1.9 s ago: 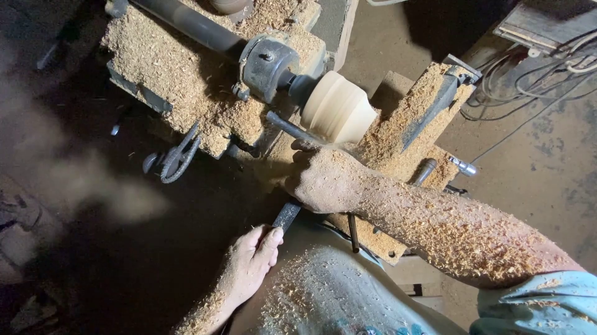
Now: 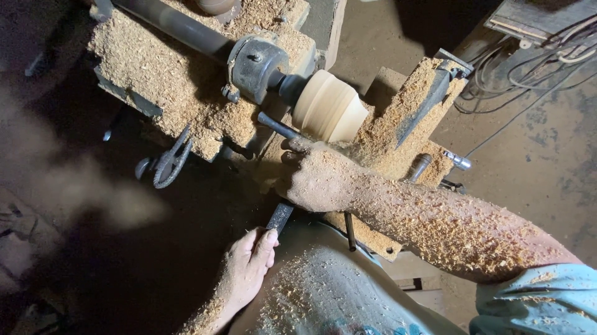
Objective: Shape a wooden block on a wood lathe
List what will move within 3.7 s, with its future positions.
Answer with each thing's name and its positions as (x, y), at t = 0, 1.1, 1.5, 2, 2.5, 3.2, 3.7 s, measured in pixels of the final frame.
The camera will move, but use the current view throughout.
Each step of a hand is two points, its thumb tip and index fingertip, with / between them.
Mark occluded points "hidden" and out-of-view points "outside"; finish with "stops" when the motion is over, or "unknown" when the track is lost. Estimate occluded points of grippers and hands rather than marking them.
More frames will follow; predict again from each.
right hand: (283, 179)/(290, 187) (268, 173)/(286, 183) (277, 169)/(292, 182) (270, 180)/(273, 179) (257, 180)/(283, 183) (264, 181)/(284, 181) (269, 176)/(281, 184)

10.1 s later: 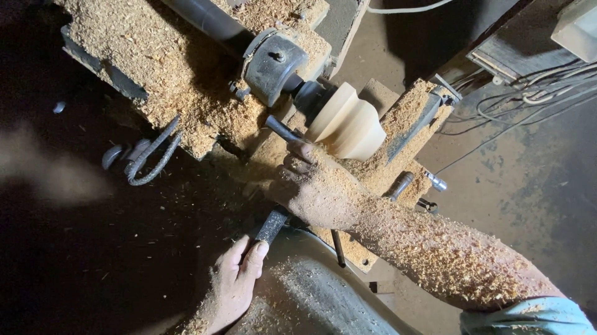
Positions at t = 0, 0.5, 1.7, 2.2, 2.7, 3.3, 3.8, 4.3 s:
wide flat steel turning chisel: (273, 224) (279, 224) (283, 224) (277, 221) (270, 218) (265, 216) (264, 214) (272, 219)
left hand: (261, 245)/(260, 265) (266, 242)/(262, 260) (270, 240)/(252, 263) (263, 239)/(255, 263) (260, 238)/(257, 257) (256, 236)/(257, 253) (256, 236)/(256, 255) (260, 236)/(253, 261)
right hand: (271, 175)/(279, 187) (276, 171)/(287, 183) (298, 179)/(301, 192) (347, 171)/(344, 168) (267, 172)/(280, 174) (260, 159)/(277, 169) (259, 164)/(261, 158) (281, 171)/(284, 187)

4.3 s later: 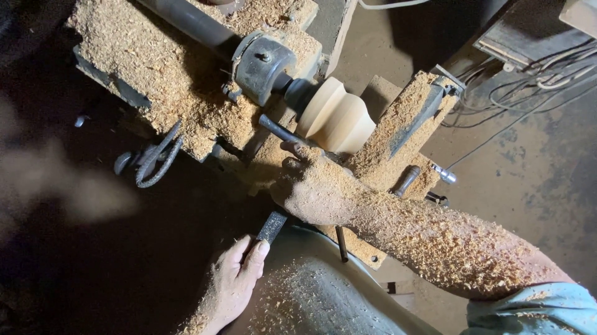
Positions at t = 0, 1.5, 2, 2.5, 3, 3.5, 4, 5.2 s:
wide flat steel turning chisel: (273, 226) (276, 227) (279, 224) (277, 223) (276, 225) (280, 220) (283, 225) (297, 216)
left hand: (263, 243)/(257, 268) (265, 243)/(255, 264) (267, 239)/(254, 260) (267, 239)/(252, 260) (267, 240)/(258, 264) (275, 239)/(275, 255) (280, 247)/(284, 251) (278, 250)/(269, 238)
right hand: (278, 179)/(283, 194) (295, 178)/(302, 192) (292, 175)/(296, 188) (284, 173)/(288, 182) (275, 180)/(277, 189) (268, 177)/(284, 188) (262, 205)/(266, 188) (328, 180)/(334, 190)

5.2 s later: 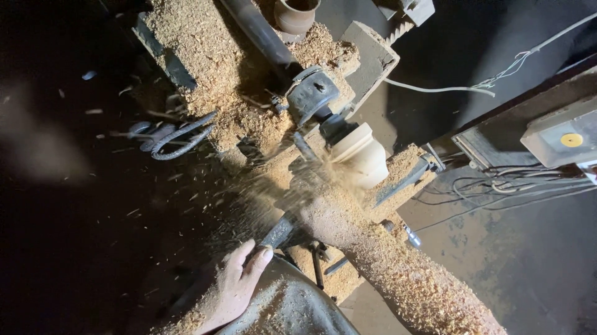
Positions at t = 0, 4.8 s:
right hand: (311, 208)/(313, 219) (308, 194)/(303, 197)

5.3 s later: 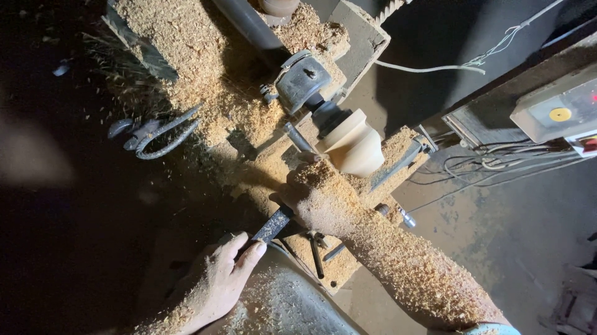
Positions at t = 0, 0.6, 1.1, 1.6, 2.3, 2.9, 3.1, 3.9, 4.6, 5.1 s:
wide flat steel turning chisel: (273, 225) (273, 219) (259, 229) (186, 268) (290, 200) (306, 202) (317, 208) (317, 208) (317, 208) hidden
narrow turning chisel with round handle: (335, 251) (335, 251) (335, 251) (335, 251) (335, 251) (335, 251) (335, 251) (446, 286) (309, 326) (288, 260)
left hand: (259, 247)/(248, 238) (258, 248)/(248, 239) (255, 245)/(243, 234) (176, 300)/(167, 309) (263, 226)/(254, 228) (280, 212)/(282, 204) (258, 233)/(252, 223) (201, 266)/(203, 260) (271, 313)/(276, 287) (259, 280)/(257, 247)
right hand: (292, 191)/(290, 183) (269, 196)/(284, 180) (261, 201)/(265, 186) (260, 203)/(272, 202) (346, 326)/(351, 328) (339, 317)/(341, 324) (359, 269)/(363, 270) (412, 291)/(402, 286) (296, 302)/(311, 287) (284, 215)/(281, 218)

